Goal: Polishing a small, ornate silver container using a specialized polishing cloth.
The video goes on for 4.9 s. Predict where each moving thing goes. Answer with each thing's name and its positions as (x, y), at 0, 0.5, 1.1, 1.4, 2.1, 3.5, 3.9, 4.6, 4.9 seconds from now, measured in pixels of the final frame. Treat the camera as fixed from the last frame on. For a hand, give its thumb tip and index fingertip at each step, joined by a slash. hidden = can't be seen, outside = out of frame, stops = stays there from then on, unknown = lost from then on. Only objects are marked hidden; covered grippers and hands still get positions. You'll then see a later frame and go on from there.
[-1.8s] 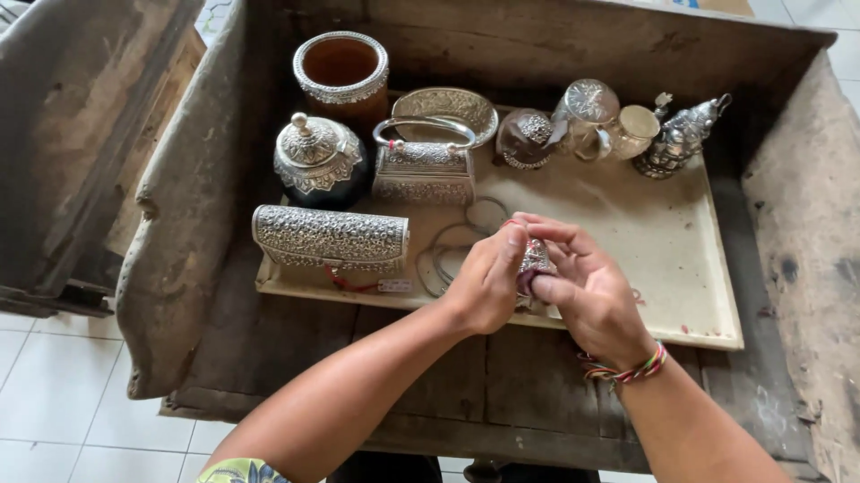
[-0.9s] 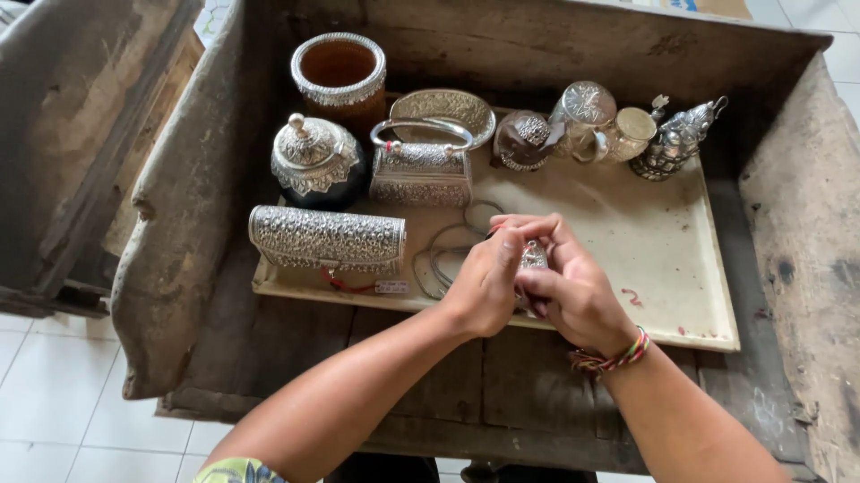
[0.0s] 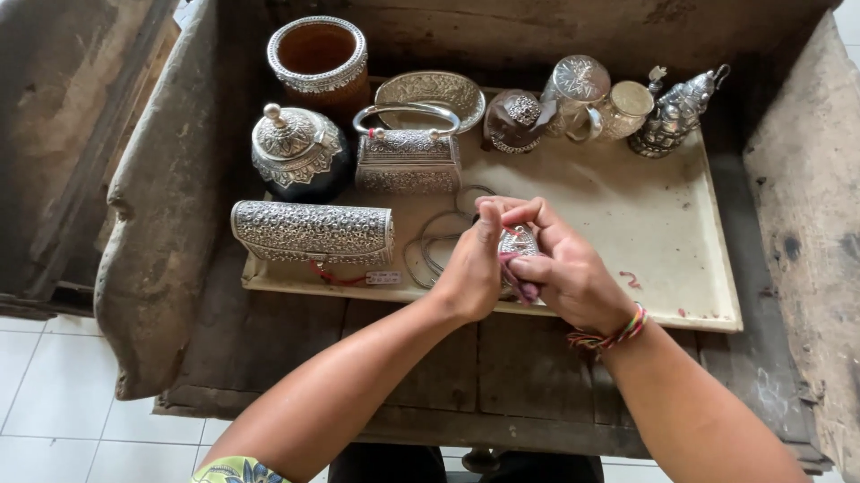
small ornate silver container: (517, 251) (529, 266) (505, 279) (509, 247) (507, 239) (500, 250) (489, 262) (486, 273) (502, 270)
pink polishing cloth: (519, 278) (514, 246) (495, 255) (491, 245) (495, 258) (506, 248) (500, 234) (486, 237) (493, 246)
left hand: (493, 203)/(528, 265) (538, 244)/(541, 219) (521, 252)/(518, 251) (512, 237)/(526, 203) (518, 247)/(499, 249) (514, 238)/(532, 200) (507, 216)/(526, 223) (502, 236)/(505, 232) (505, 243)/(522, 225)
right hand: (514, 262)/(506, 216) (536, 208)/(512, 223) (470, 301)/(500, 206) (484, 279)/(513, 184) (492, 273)/(507, 186) (482, 282)/(501, 223) (480, 290)/(495, 231) (481, 298)/(482, 235) (490, 283)/(489, 217)

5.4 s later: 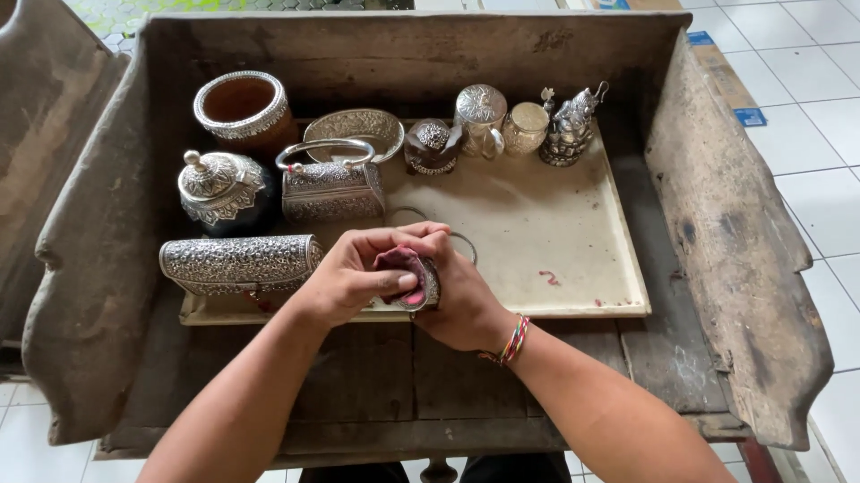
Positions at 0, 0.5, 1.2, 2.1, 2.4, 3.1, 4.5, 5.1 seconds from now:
small ornate silver container: (425, 284) (419, 268) (420, 289) (425, 294) (421, 296) (426, 291) (420, 275) (416, 296)
pink polishing cloth: (404, 275) (415, 297) (412, 263) (423, 271) (411, 277) (407, 282) (420, 296) (405, 279)
left hand: (422, 285)/(432, 253) (447, 314)/(441, 246) (432, 257)/(430, 250) (432, 250)/(438, 254) (436, 276)/(436, 263) (428, 272)/(444, 254) (440, 288)/(437, 275) (425, 265)/(420, 268)
right hand: (415, 304)/(407, 243) (401, 306)/(404, 241) (397, 302)/(398, 233) (406, 308)/(404, 244) (401, 308)/(393, 237) (392, 313)/(385, 256) (404, 316)/(396, 256) (403, 315)/(390, 249)

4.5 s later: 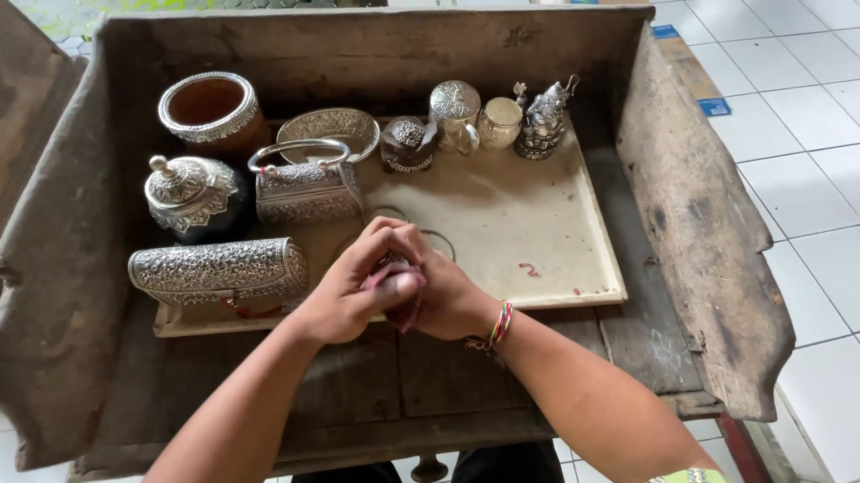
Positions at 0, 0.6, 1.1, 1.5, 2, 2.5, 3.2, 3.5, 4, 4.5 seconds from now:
small ornate silver container: (400, 271) (397, 292) (399, 288) (403, 286) (412, 264) (399, 264) (414, 281) (403, 272) (404, 279) (403, 290)
pink polishing cloth: (400, 291) (385, 275) (389, 267) (392, 268) (395, 277) (400, 286) (406, 277) (403, 281) (404, 289) (399, 275)
left hand: (419, 282)/(416, 269) (405, 260)/(400, 264) (410, 256)/(410, 259) (415, 249)/(420, 253) (416, 268)/(427, 245) (417, 268)/(424, 246) (418, 246)/(428, 238) (426, 266)/(413, 252) (425, 268)/(418, 254) (416, 253)/(415, 250)
right hand: (385, 312)/(375, 253) (385, 311)/(368, 246) (385, 307)/(375, 245) (374, 299)/(356, 246) (398, 303)/(393, 236) (403, 305)/(385, 235) (399, 299)/(393, 238) (395, 306)/(394, 261) (402, 306)/(384, 251) (378, 299)/(381, 251)

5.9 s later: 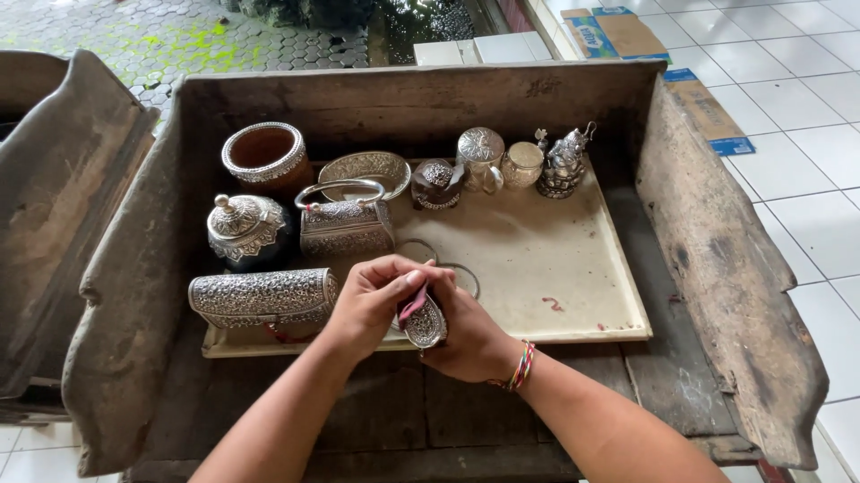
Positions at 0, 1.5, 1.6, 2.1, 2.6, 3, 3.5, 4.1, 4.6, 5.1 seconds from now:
small ornate silver container: (423, 322) (435, 334) (440, 329) (436, 331) (443, 329) (427, 309) (458, 253) stops
pink polishing cloth: (414, 301) (438, 322) (439, 314) (439, 324) (445, 327) (432, 339) (466, 268) (470, 291) (460, 291) (461, 284)
left hand: (426, 277)/(441, 270) (452, 301)/(429, 301) (456, 302)/(442, 296) (449, 296)/(447, 298) (451, 299)/(453, 294) (446, 312)/(447, 291) (467, 243)/(466, 211) (470, 262)/(465, 219) (470, 262)/(463, 219) (457, 263)/(459, 222)
right hand: (427, 350)/(410, 276) (413, 340)/(402, 289) (415, 343)/(410, 291) (418, 339)/(413, 286) (418, 337)/(418, 288) (419, 336)/(410, 285) (431, 282)/(452, 227) (430, 293)/(451, 232) (437, 297)/(457, 238) (442, 272)/(451, 242)

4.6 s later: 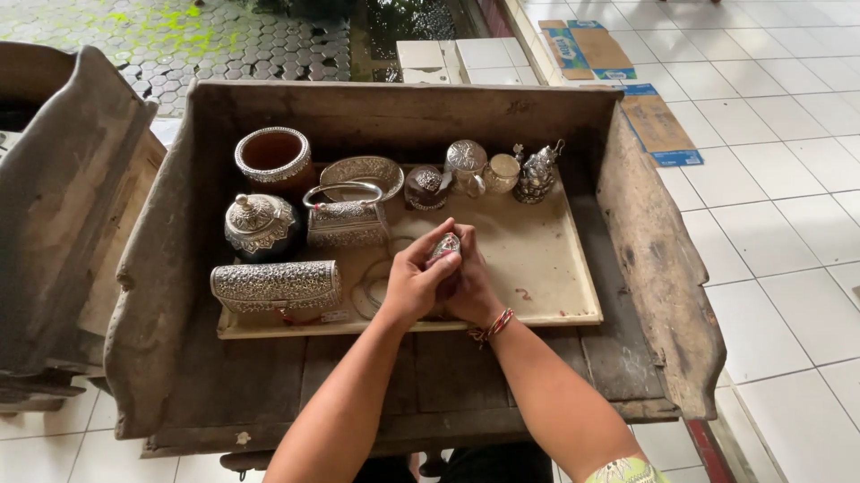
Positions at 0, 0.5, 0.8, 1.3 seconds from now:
right hand: (423, 287)/(441, 236) (428, 265)/(437, 239) (414, 290)/(432, 243) (427, 280)/(441, 241)

